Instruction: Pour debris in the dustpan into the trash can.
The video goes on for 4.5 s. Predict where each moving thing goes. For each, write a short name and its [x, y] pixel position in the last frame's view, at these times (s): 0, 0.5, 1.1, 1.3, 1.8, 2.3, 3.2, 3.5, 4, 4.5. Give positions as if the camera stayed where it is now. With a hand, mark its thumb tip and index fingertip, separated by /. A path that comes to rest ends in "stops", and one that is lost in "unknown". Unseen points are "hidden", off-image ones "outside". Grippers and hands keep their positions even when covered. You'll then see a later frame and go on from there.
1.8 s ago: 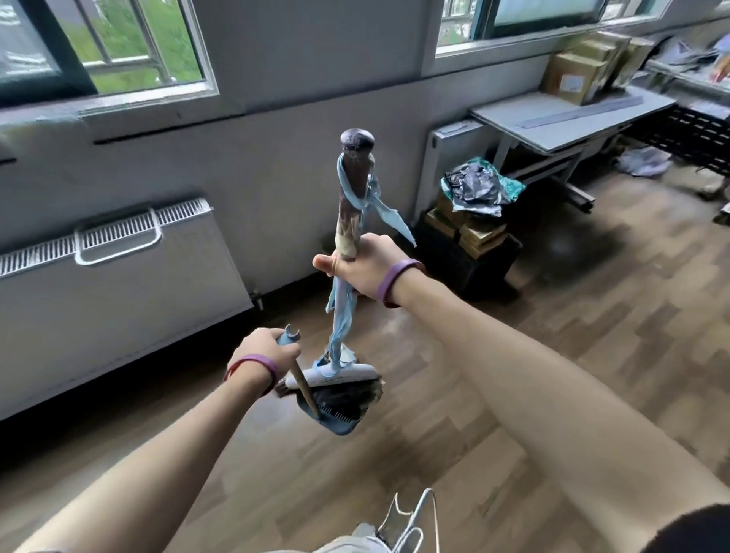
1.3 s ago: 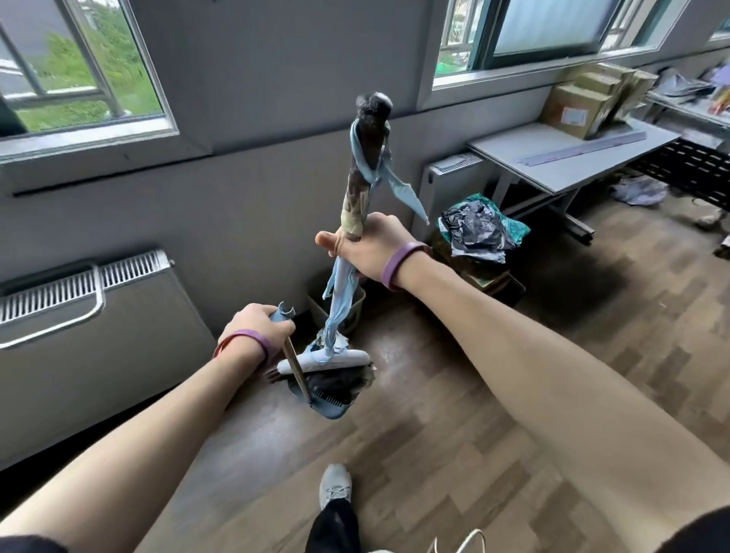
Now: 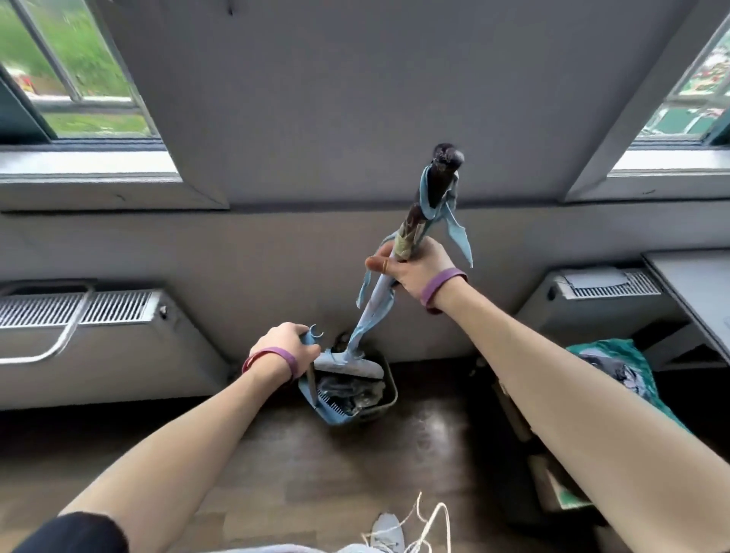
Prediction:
white broom with blue cloth strips: [382, 293] [398, 287] [391, 273] [388, 256] [379, 239] [410, 230] [431, 276] [426, 289] [461, 292] [496, 295]
blue long-handled dustpan: [335, 401] [350, 400] [356, 409] [355, 416] [353, 413] [356, 384] [341, 366] [325, 363] [348, 368] [361, 368]
clump of crumpled gray debris: [357, 392] [372, 392] [373, 396] [372, 397] [368, 399] [375, 377] [363, 380] [350, 379] [376, 388] [407, 409]
left hand: [317, 345]/[310, 349] [332, 340]/[327, 342] [331, 335]/[329, 341] [333, 336]/[328, 344] [329, 334]/[324, 337] [361, 345]/[356, 348] [365, 424]/[371, 418] [350, 432]/[356, 428] [379, 451]/[384, 443] [401, 444]/[402, 436]
right hand: [364, 261]/[380, 264] [383, 252]/[398, 255] [369, 222]/[386, 231] [364, 199]/[386, 214] [355, 167]/[379, 188] [390, 165]/[414, 183] [414, 228]/[433, 244] [414, 242]/[430, 262] [447, 242]/[462, 259] [484, 247]/[499, 264]

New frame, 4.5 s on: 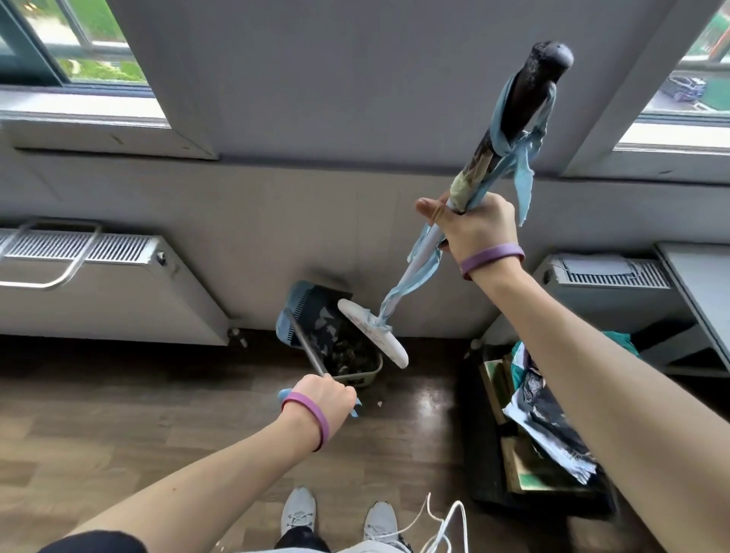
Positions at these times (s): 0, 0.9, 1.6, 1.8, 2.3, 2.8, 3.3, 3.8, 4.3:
white broom with blue cloth strips: [425, 249] [433, 271] [435, 275] [429, 282] [430, 283] [435, 276] [424, 287] [378, 281] [405, 287]
blue long-handled dustpan: [308, 317] [331, 331] [338, 318] [339, 337] [334, 339] [339, 324] [301, 335] [312, 320] [291, 343]
left hand: [334, 390]/[341, 385] [332, 404]/[338, 400] [324, 413]/[329, 409] [324, 411]/[331, 406] [317, 417]/[324, 414] [319, 378]/[323, 371] [284, 380]/[288, 370] [301, 389]/[308, 381] [275, 395]/[279, 388]
right hand: [414, 197]/[434, 218] [421, 222]/[432, 240] [425, 226]/[437, 243] [416, 237]/[431, 254] [420, 234]/[434, 253] [422, 225]/[435, 242] [410, 242]/[426, 254] [355, 241]/[373, 253] [389, 245]/[406, 257]

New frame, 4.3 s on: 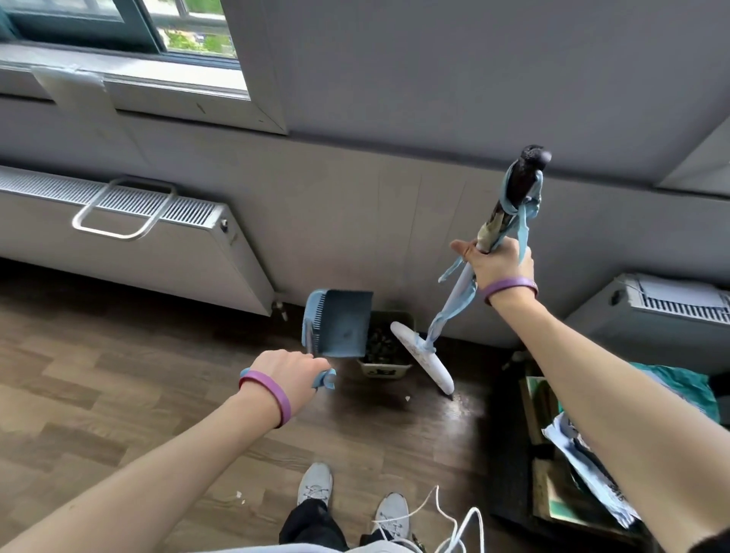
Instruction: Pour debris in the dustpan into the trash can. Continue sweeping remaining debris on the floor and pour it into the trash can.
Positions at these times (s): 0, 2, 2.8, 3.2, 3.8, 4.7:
white broom with blue cloth strips: [463, 285] [449, 346] [416, 459] [400, 517] [408, 515] outside
blue long-handled dustpan: [339, 324] [377, 383] [318, 450] [303, 470] [334, 401] [231, 467]
left hand: [319, 372]/[322, 365] [350, 427]/[353, 418] [298, 465]/[301, 456] [293, 460]/[299, 451] [324, 386]/[326, 378] [229, 443]/[229, 442]
right hand: [453, 238]/[468, 253] [440, 352]/[431, 345] [404, 486]/[402, 498] [393, 548]/[409, 550] outside outside

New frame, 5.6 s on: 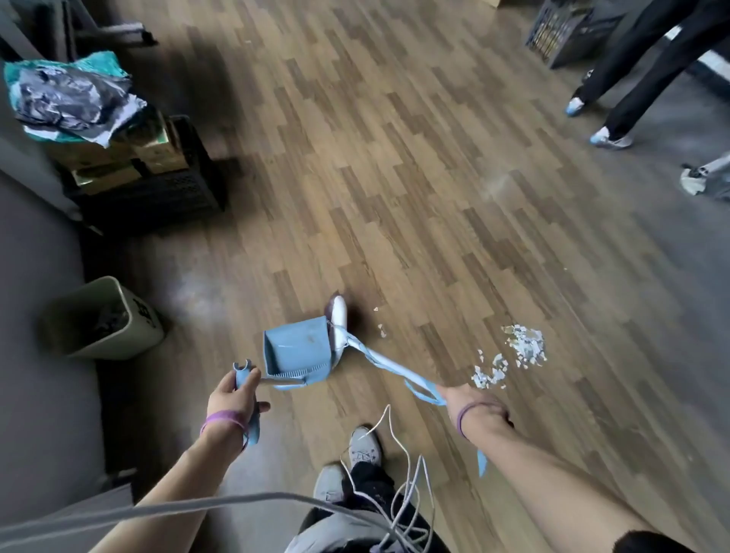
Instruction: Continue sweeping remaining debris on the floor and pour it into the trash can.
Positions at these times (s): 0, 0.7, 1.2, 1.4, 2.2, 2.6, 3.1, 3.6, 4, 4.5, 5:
white broom with blue cloth strips: [401, 372] [364, 388] [516, 340] [594, 341] [646, 300] [622, 275] [638, 264] [663, 193] [663, 204] [622, 228] [591, 245]
blue long-handled dustpan: [298, 351] [258, 405] [442, 325] [519, 309] [590, 233] [571, 204] [583, 184] [633, 126] [650, 125] [655, 156] [645, 173]
left hand: [258, 369]/[258, 365] [228, 431]/[227, 421] [431, 348]/[430, 337] [507, 329]/[507, 319] [572, 235]/[567, 231] [547, 197]/[543, 196] [572, 165]/[570, 165] [614, 116]/[608, 118] [635, 118]/[633, 119] [642, 141]/[643, 142] [642, 158]/[648, 162]
right hand: [467, 399]/[437, 385] [414, 396]/[388, 388] [566, 358]/[540, 351] [650, 374]/[620, 363] [676, 331]/[658, 326] [626, 305]/[620, 309] [642, 293]/[638, 300] [670, 209]/[662, 216] [667, 218]/[660, 227] [614, 224]/[609, 238] [578, 234]/[568, 251]

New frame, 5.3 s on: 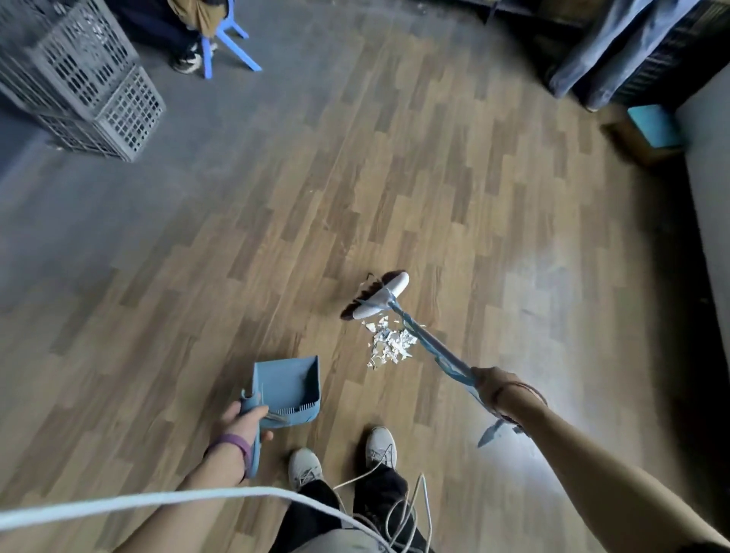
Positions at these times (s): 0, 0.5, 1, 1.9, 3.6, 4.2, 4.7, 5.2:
white broom with blue cloth strips: [439, 349] [441, 312] [378, 354] [409, 330] [404, 323] [374, 302] [373, 302] [388, 292]
blue long-handled dustpan: [286, 391] [338, 332] [307, 322] [329, 336] [322, 321] [327, 322] [321, 327] [312, 321]
pile of white paper scraps: [390, 343] [390, 343] [390, 343] [390, 343] [390, 343] [390, 343] [330, 345] [318, 338]
left hand: [267, 407]/[264, 398] [305, 359]/[305, 350] [275, 338]/[280, 327] [302, 339]/[311, 337] [308, 311]/[304, 312] [320, 320]/[314, 318] [315, 317]/[313, 314] [299, 313]/[289, 313]
right hand: [482, 388]/[473, 382] [454, 349]/[449, 348] [365, 411]/[363, 401] [407, 332]/[400, 327] [389, 323]/[405, 321] [372, 304]/[372, 310] [388, 282]/[378, 296] [404, 272]/[393, 282]

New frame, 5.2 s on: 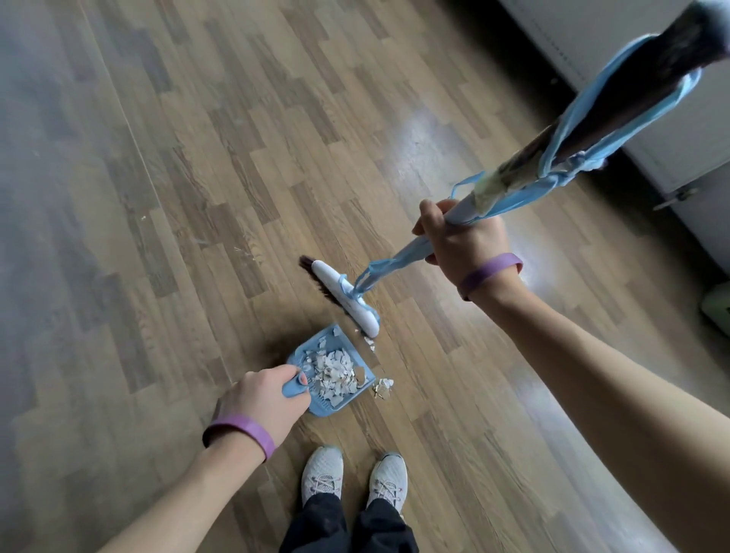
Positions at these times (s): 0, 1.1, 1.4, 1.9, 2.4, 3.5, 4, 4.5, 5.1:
white broom with blue cloth strips: [419, 249] [398, 277] [443, 272] [417, 348] [454, 313] [386, 351] [413, 330] [371, 353] [409, 349]
blue long-handled dustpan: [330, 371] [331, 377] [353, 380] [366, 392] [355, 400] [320, 432] [319, 437] [293, 428] [289, 452]
pile of white paper scraps: [334, 374] [330, 378] [338, 384] [344, 391] [341, 399] [320, 412] [318, 414] [303, 409] [297, 419]
left hand: [303, 377]/[290, 389] [289, 396]/[284, 404] [312, 396]/[306, 406] [320, 408]/[320, 415] [303, 419]/[301, 419] [267, 467]/[270, 464] [251, 472]/[255, 488] [235, 472]/[240, 472] [211, 508]/[211, 525]
right hand: [421, 204]/[414, 231] [393, 242]/[390, 271] [424, 260]/[431, 287] [415, 333]/[407, 350] [460, 280]/[441, 298] [378, 316]/[384, 338] [410, 294]/[409, 327] [363, 323]/[359, 344] [407, 303]/[404, 344]

